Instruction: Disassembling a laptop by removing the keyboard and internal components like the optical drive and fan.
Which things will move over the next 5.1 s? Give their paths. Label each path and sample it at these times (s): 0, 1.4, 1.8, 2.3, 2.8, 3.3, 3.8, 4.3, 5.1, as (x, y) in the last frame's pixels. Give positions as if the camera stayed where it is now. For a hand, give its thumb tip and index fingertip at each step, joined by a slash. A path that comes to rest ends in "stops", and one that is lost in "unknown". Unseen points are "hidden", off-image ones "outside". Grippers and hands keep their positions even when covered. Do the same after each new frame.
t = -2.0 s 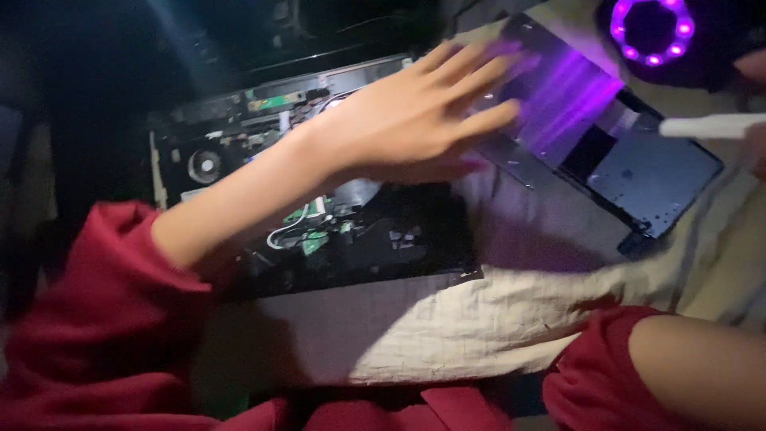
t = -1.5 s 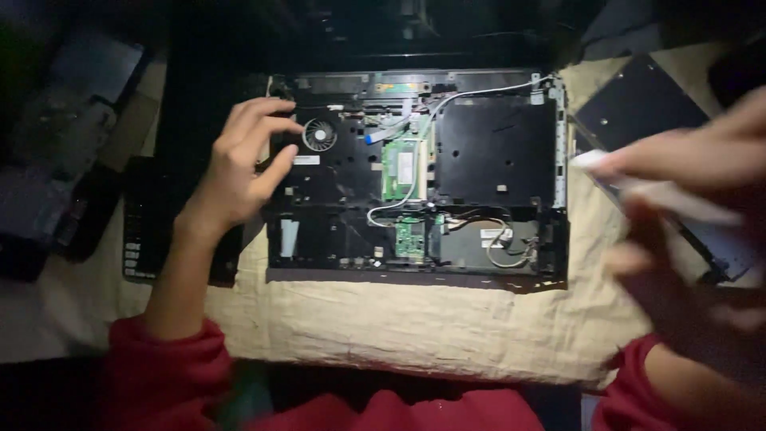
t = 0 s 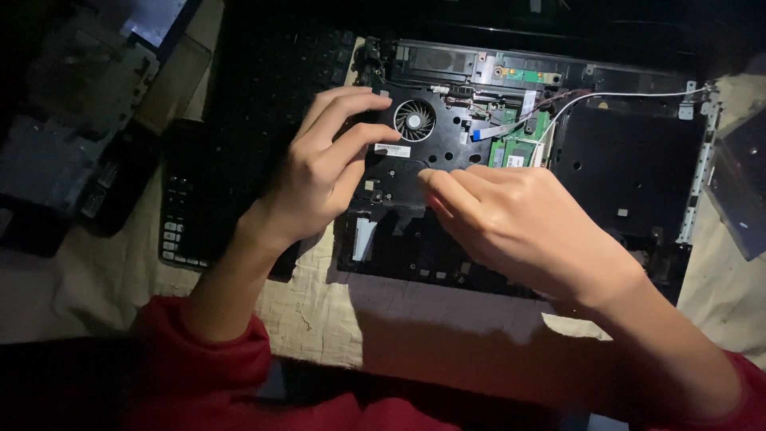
left hand: (352, 143)/(393, 136) (358, 137)/(391, 127) (356, 141)/(393, 128) (369, 138)/(394, 128) stops
right hand: (438, 196)/(439, 192) (428, 199)/(405, 179) (433, 209)/(413, 197) (430, 206)/(418, 197) (430, 202)/(415, 195) (418, 200)/(453, 198) (432, 209)/(410, 187) (402, 211)/(444, 215) (428, 215)/(414, 197)

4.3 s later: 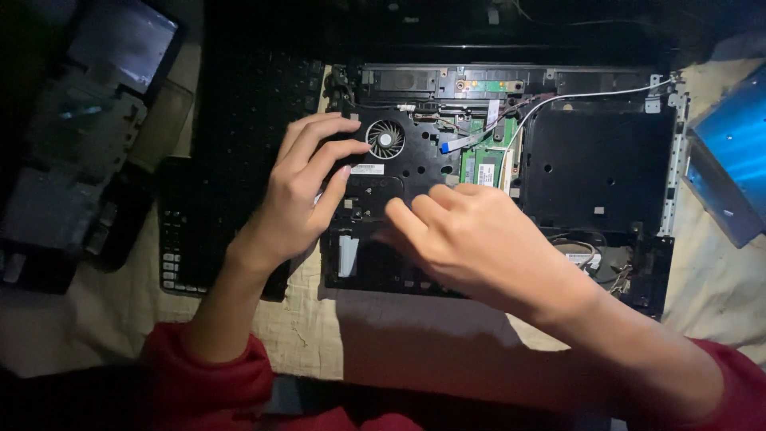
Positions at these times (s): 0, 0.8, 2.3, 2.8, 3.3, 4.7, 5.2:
left hand: (345, 164)/(364, 148) (346, 166)/(366, 149) (335, 169)/(365, 150) (337, 168)/(369, 146) (343, 188)/(371, 148) (331, 178)/(370, 148) (329, 171)/(369, 148)
right hand: (380, 229)/(420, 229) (407, 230)/(390, 215) (396, 209)/(393, 200) (379, 185)/(378, 176) (383, 179)/(371, 169) (374, 192)/(348, 181) (383, 197)/(339, 168)

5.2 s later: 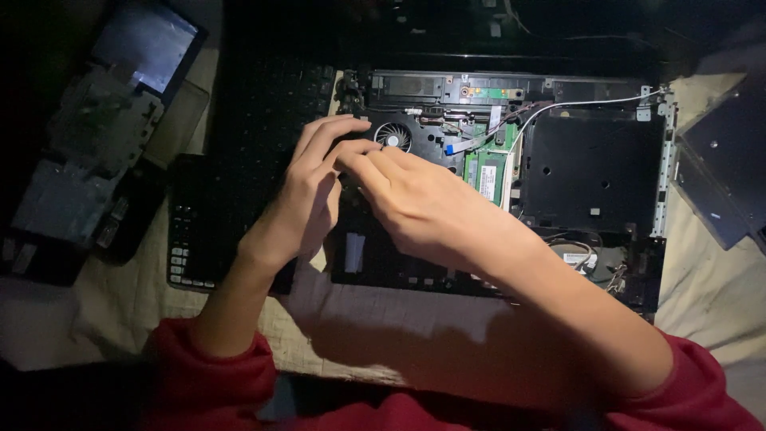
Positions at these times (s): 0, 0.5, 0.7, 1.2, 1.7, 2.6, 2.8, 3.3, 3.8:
left hand: (338, 168)/(376, 147) (337, 168)/(369, 135) (336, 180)/(372, 136) (339, 172)/(373, 137) (340, 164)/(375, 136) (367, 178)/(377, 136) (327, 179)/(374, 137) (335, 163)/(375, 136) (349, 169)/(373, 136)
right hand: (389, 193)/(348, 164) (363, 189)/(358, 174) (369, 190)/(369, 181) (365, 187)/(378, 188) (371, 209)/(380, 210) (364, 220)/(346, 203) (357, 205)/(357, 196) (356, 214)/(372, 212) (367, 210)/(366, 208)

